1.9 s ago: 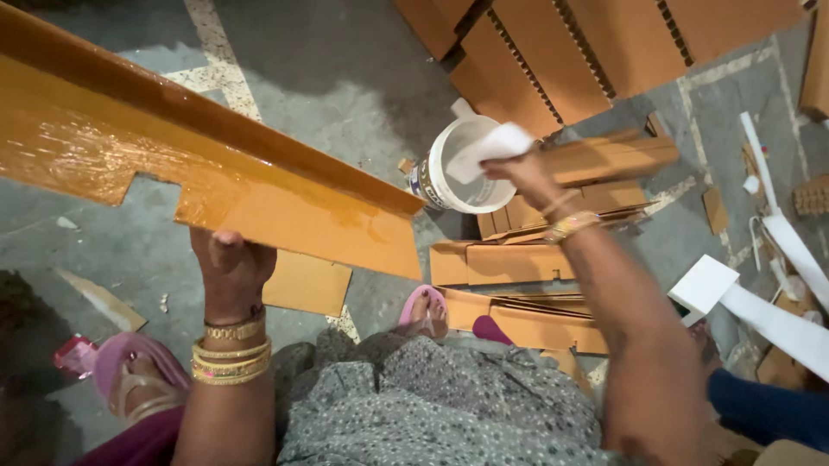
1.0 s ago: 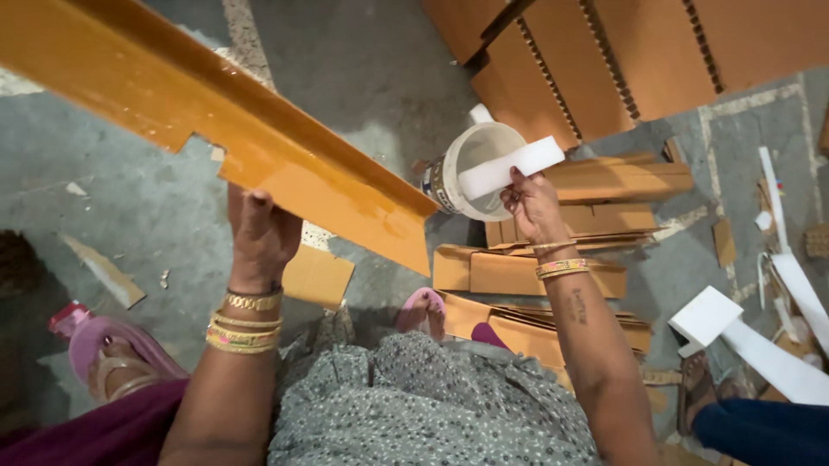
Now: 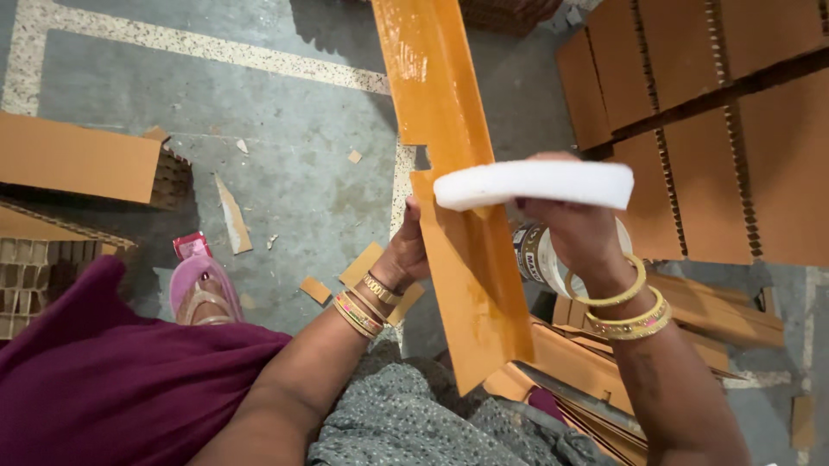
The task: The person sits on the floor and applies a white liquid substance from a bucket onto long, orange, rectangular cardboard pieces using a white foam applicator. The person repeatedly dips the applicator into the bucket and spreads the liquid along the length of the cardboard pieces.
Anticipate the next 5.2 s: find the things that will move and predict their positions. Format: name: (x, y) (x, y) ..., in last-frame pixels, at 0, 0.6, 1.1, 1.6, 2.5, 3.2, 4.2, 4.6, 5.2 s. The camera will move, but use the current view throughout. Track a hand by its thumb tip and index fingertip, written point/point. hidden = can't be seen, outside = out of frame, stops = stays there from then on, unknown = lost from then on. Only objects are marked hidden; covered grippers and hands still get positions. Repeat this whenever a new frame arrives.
long orange notched cardboard piece: (448, 150) (445, 135) (460, 144) (463, 145) (402, 121) (420, 124) (368, 105) (389, 109) (313, 103)
white foam applicator: (534, 184) (548, 217) (528, 189) (512, 218) (500, 305) (504, 194) (513, 288) (489, 226) (510, 264)
left hand: (407, 202)/(471, 190) (397, 184)/(462, 177) (419, 196)/(476, 189) (410, 190)/(481, 193) (367, 159)/(421, 151) (380, 163)/(431, 154) (337, 148)/(392, 134) (356, 153)/(398, 141) (292, 141)/(331, 127)
right hand: (527, 203)/(532, 171) (537, 231)/(531, 210) (499, 200)/(499, 194) (495, 220)/(489, 196) (493, 325)/(476, 293) (487, 208)/(485, 182) (498, 302)/(490, 275) (478, 229)/(470, 211) (496, 277)/(493, 251)

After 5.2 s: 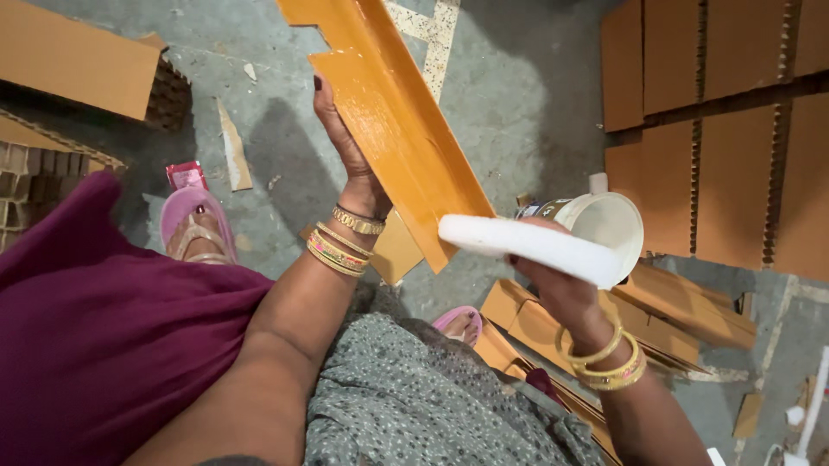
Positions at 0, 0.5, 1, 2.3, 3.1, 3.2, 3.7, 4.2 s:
long orange notched cardboard piece: (350, 32) (382, 37) (353, 38) (332, 32) (394, 44) (391, 43) (344, 29) (365, 33)
white foam applicator: (531, 246) (513, 260) (533, 272) (525, 271) (481, 239) (477, 240) (545, 282) (551, 235)
left hand: (321, 74)/(365, 65) (348, 91)/(413, 76) (322, 84)/(377, 64) (321, 81)/(370, 68) (382, 90)/(401, 58) (384, 87)/(398, 54) (329, 70)/(371, 55) (344, 76)/(389, 66)
right hand: (514, 257)/(515, 229) (489, 254)/(486, 225) (507, 275)/(502, 250) (530, 267)/(524, 242) (490, 238)/(474, 210) (485, 239)/(467, 213) (544, 269)/(527, 252) (536, 239)/(539, 215)

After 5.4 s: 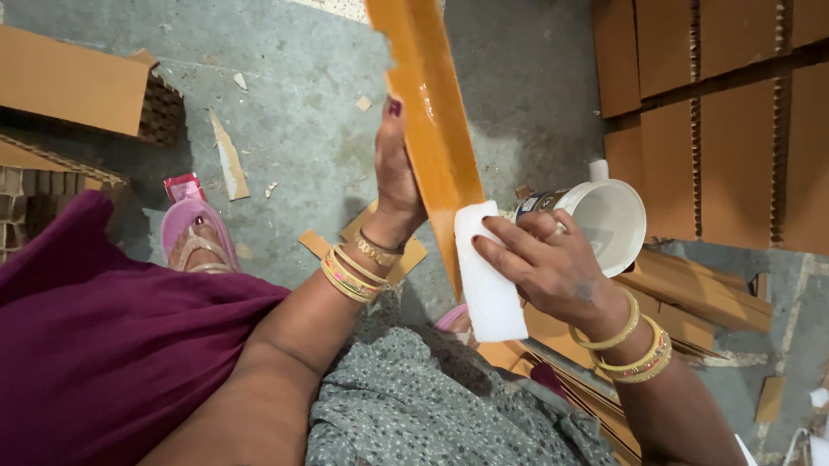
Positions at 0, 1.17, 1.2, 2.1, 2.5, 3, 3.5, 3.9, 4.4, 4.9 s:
long orange notched cardboard piece: (417, 49) (447, 66) (440, 63) (386, 36) (420, 44) (507, 96) (525, 102) (521, 112) (496, 118) (513, 120)
white foam applicator: (488, 272) (479, 221) (479, 233) (512, 256) (492, 282) (512, 223) (560, 197) (549, 210) (715, 148) (668, 132)
left hand: (426, 120)/(439, 97) (425, 127)/(428, 76) (421, 125)/(423, 72) (380, 85)/(380, 42) (411, 102)/(413, 56) (479, 163)/(480, 98) (497, 184)/(495, 111) (480, 173)/(498, 117) (433, 144)/(484, 147) (437, 141)/(497, 148)
right hand: (500, 264)/(481, 238) (487, 242)/(500, 220) (487, 249)/(496, 224) (517, 252)/(507, 228) (497, 274)/(489, 253) (519, 210)/(519, 191) (569, 179)/(572, 157) (554, 196)/(562, 170) (665, 148)/(692, 130) (634, 139)/(669, 106)

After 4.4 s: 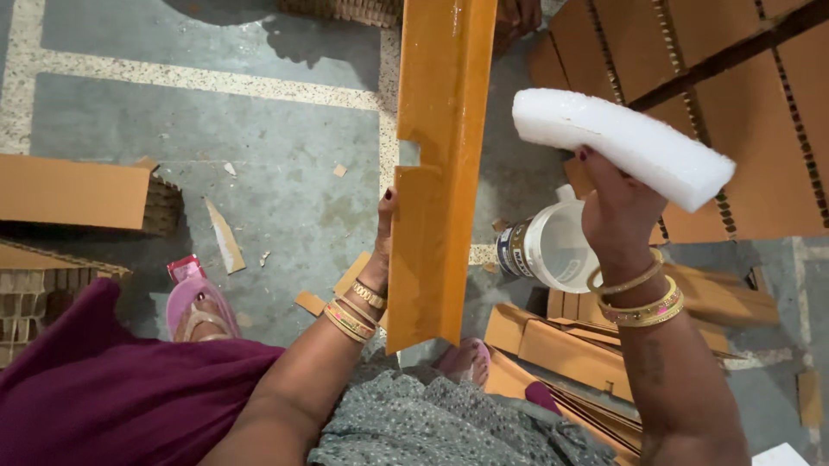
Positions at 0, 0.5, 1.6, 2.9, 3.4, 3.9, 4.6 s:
long orange notched cardboard piece: (442, 153) (457, 152) (507, 197) (426, 136) (450, 146) (415, 135) (346, 122)
white foam applicator: (622, 142) (583, 137) (773, 50) (473, 295) (494, 177) (450, 264) (486, 279)
left hand: (389, 187)/(440, 180) (392, 183)/(450, 178) (442, 225)/(475, 227) (379, 170)/(427, 161) (400, 179)/(445, 174) (367, 164)/(416, 157) (312, 151)/(362, 133)
right hand: (583, 151)/(597, 132) (556, 148)/(577, 115) (677, 22)/(690, 13) (463, 295)/(454, 273) (481, 188)/(485, 165) (440, 274)/(431, 251) (471, 292)/(463, 270)

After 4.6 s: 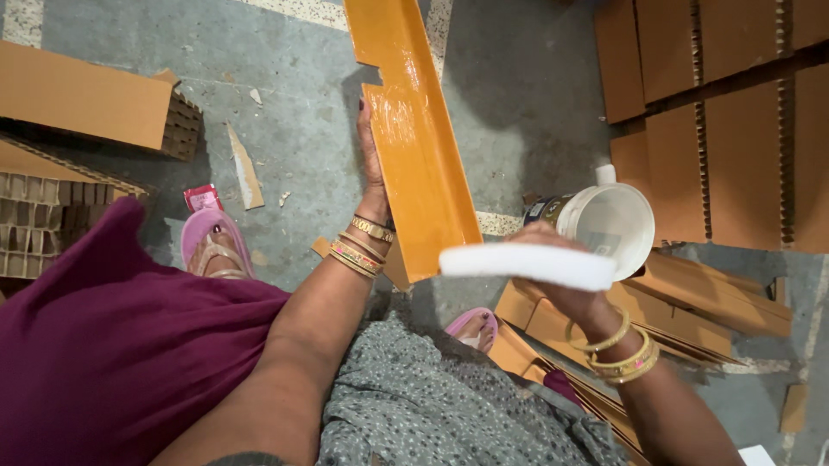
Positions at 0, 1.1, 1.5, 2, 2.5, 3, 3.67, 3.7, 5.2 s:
long orange notched cardboard piece: (404, 74) (366, 85) (346, 86) (360, 69) (391, 40) (385, 25) stops
white foam applicator: (527, 264) (590, 257) (653, 285) (670, 303) (711, 356) (756, 373) (754, 388) (754, 389) (706, 262)
long orange notched cardboard piece: (554, 326) (554, 326) (554, 326) (554, 326) (554, 326) (554, 326) (699, 304) (700, 304) (588, 256)
left hand: (363, 100)/(419, 89) (346, 109)/(384, 100) (340, 112)/(373, 95) (365, 95)/(383, 85) (411, 54)/(424, 47) (422, 52)/(433, 49) (521, 287)/(521, 270) (522, 287)/(523, 269) (541, 153)/(543, 143)
right hand: (508, 275)/(504, 251) (572, 268)/(578, 258) (633, 289)/(668, 277) (648, 308)/(682, 298) (679, 356)/(702, 345) (719, 371)/(742, 365) (738, 378)/(754, 384) (736, 379)/(751, 384) (677, 277)/(712, 262)

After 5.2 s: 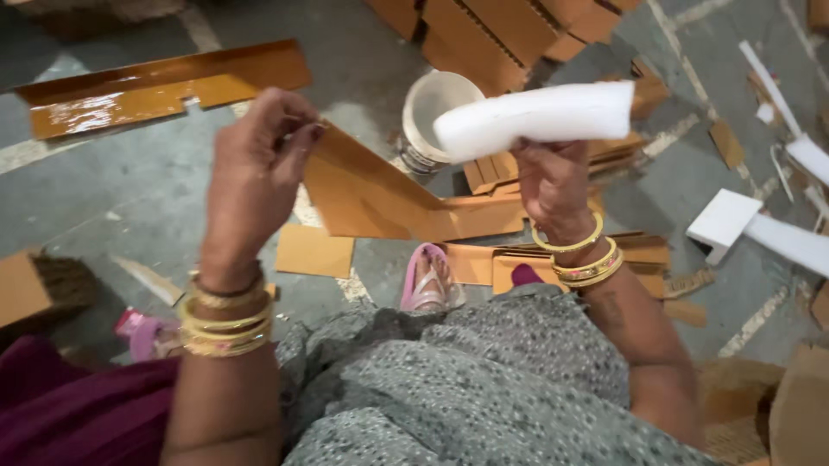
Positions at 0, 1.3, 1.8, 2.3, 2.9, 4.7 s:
white foam applicator: (534, 118) (371, 129) (414, 101) (450, 86) (447, 80) outside
long orange notched cardboard piece: (369, 188) (399, 203) (415, 183) (414, 182) (400, 183) (325, 101)
left hand: (318, 124)/(311, 115) (315, 154)/(294, 95) outside outside/(657, 456) (656, 407)/(688, 376) (287, 193)/(322, 114)
right hand: (522, 144)/(537, 115) (380, 159)/(394, 127) (417, 128)/(430, 97) (435, 119)/(438, 81) (434, 124)/(428, 83) outside

